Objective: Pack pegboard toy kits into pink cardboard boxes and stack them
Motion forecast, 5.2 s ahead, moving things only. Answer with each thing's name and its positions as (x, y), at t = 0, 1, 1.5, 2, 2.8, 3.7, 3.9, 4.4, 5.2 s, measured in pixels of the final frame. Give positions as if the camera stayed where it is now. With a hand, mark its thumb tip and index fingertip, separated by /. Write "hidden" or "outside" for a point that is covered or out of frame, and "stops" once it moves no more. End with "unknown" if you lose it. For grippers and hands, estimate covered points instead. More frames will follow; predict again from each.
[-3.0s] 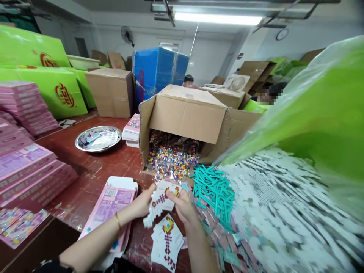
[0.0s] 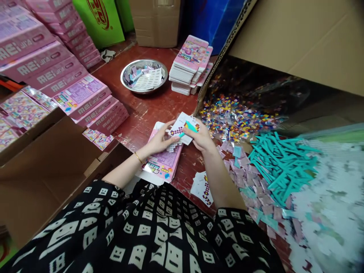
pegboard kit bundle with pattern card: (183, 129) (172, 147) (184, 145) (179, 143) (167, 147) (165, 150) (168, 151) (160, 135) hidden
pink toy box: (163, 158) (162, 173) (172, 151) (177, 145) (167, 147) (167, 147) (168, 148) (156, 136) (161, 139)
teal plastic stick tool: (191, 127) (175, 144) (187, 152) (182, 151) (175, 152) hidden hidden hidden hidden
left hand: (177, 139)/(175, 122) (168, 162)/(158, 141) (172, 163)/(156, 133) (174, 159)/(158, 135) (174, 160)/(161, 140) (168, 164)/(155, 154) (170, 167)/(158, 155) (165, 149)/(144, 127) (161, 147)/(161, 136)
right hand: (182, 130)/(188, 119) (167, 145)/(173, 136) (196, 149)/(188, 142) (190, 146)/(186, 146) (172, 154)/(171, 148) (167, 157)/(171, 158) (170, 159)/(175, 161) (175, 144)/(174, 134) (169, 146)/(167, 132)

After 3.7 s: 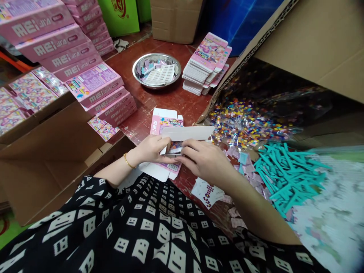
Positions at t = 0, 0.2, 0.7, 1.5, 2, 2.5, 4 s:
pegboard kit bundle with pattern card: (176, 148) (178, 148) (173, 132) hidden hidden hidden hidden
pink toy box: (182, 144) (183, 146) (175, 131) (177, 135) (177, 134) (144, 102) (93, 73)
pink toy box: (163, 164) (163, 164) (163, 164) (163, 164) (163, 164) (163, 164) (196, 132)
left hand: (178, 162)/(165, 151) (180, 165)/(169, 152) (176, 147)/(158, 122) (172, 144)/(173, 133) (172, 143)/(171, 130) (113, 88)/(106, 85) (177, 143)/(172, 144)
right hand: (178, 155)/(181, 156) (180, 157)/(184, 160) (188, 142)/(187, 132) (181, 144)/(181, 130) (180, 143)/(174, 131) (193, 134)/(199, 113) (187, 135)/(204, 114)

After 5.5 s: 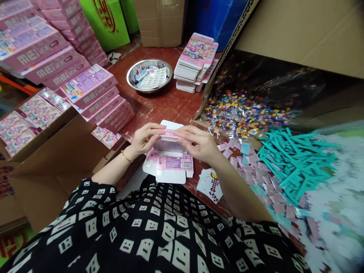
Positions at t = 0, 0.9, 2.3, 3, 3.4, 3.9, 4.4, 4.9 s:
pink toy box: (169, 140) (188, 139) (186, 161) (167, 144) stops
clear bag of colorful beads: hidden hidden hidden hidden (235, 116) (194, 160) (177, 169) (202, 162)
white pattern card: (213, 186) (213, 186) (213, 186) (213, 186) (213, 186) (218, 181) (296, 183) (359, 219)
left hand: (158, 138)/(166, 133) (174, 150)/(154, 116) (183, 162)/(177, 148) (173, 138)/(166, 123) (197, 139)/(201, 136) (194, 163)/(196, 156) (185, 171)/(186, 164) (204, 161)/(199, 158)
right hand: (179, 141)/(170, 133) (237, 145)/(220, 147) (203, 155)/(193, 146) (239, 106)/(244, 102) (247, 121)/(239, 123) (221, 174)/(225, 178) (300, 187)/(293, 189) (354, 231)/(363, 215)

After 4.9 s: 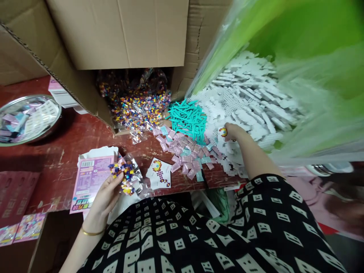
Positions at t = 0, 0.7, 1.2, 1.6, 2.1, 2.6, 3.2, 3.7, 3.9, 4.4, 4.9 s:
pink toy box: (93, 179) (93, 179) (93, 179) (93, 179) (93, 179) (93, 179) (93, 179) (93, 179) (100, 178) (107, 177) (94, 175)
clear bag of colorful beads: (127, 175) (134, 175) (154, 181) (145, 182) (146, 183) (146, 188) (121, 191) (95, 195) hidden hidden hidden
white pattern card: (223, 133) (231, 114) (146, 164) (143, 164) (146, 165) (143, 170) (121, 167) (91, 165) (99, 132) (103, 144) (47, 181)
white plastic pegboard: hidden (226, 121) (146, 150) (142, 149) (146, 150) (144, 150) (129, 146) (103, 146) (96, 143) (99, 149) (79, 154)
teal plastic stick tool: hidden hidden hidden hidden (200, 125) (153, 174) (140, 156) (108, 155) (111, 136) (113, 143) (86, 164)
left hand: (125, 174)/(126, 172) (132, 168)/(134, 164) (152, 172)/(149, 163) (145, 170)/(145, 165) (148, 170)/(144, 162) (150, 176)/(140, 163) (134, 178)/(130, 161) (105, 174)/(99, 157) (93, 172)/(74, 161) (101, 176)/(83, 165) (83, 190)/(72, 182)
right hand: (226, 140)/(224, 129) (217, 124)/(222, 115) (152, 157)/(153, 159) (183, 132)/(189, 127) (191, 118)/(195, 123) (145, 156)/(150, 158) (131, 160)/(130, 146) (98, 167)/(100, 150) (102, 135)/(112, 126) (102, 144)/(113, 138) (69, 177)/(73, 159)

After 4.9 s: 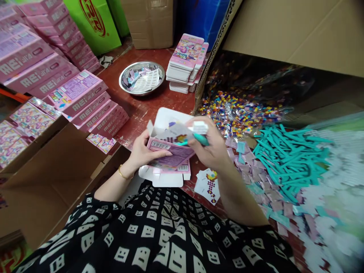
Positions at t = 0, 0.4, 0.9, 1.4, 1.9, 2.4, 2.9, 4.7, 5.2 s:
pink toy box: (171, 146) (175, 143) (175, 144) (178, 165) (176, 153) (176, 148) (171, 150) (67, 85) hidden
white pattern card: (177, 136) (169, 143) (168, 145) hidden hidden hidden hidden hidden hidden
white plastic pegboard: (196, 127) (180, 141) (173, 145) (175, 172) hidden hidden hidden hidden hidden
teal plastic stick tool: (196, 139) (197, 145) (189, 151) (186, 156) (184, 161) hidden hidden hidden hidden
left hand: (169, 154)/(160, 141) (172, 156)/(160, 140) (173, 158)/(161, 139) (167, 172)/(163, 159) (170, 167)/(159, 148) (166, 155)/(162, 149) (162, 159)/(163, 151) unknown
right hand: (182, 142)/(183, 127) (188, 148)/(182, 144) (188, 151)/(185, 147) unknown

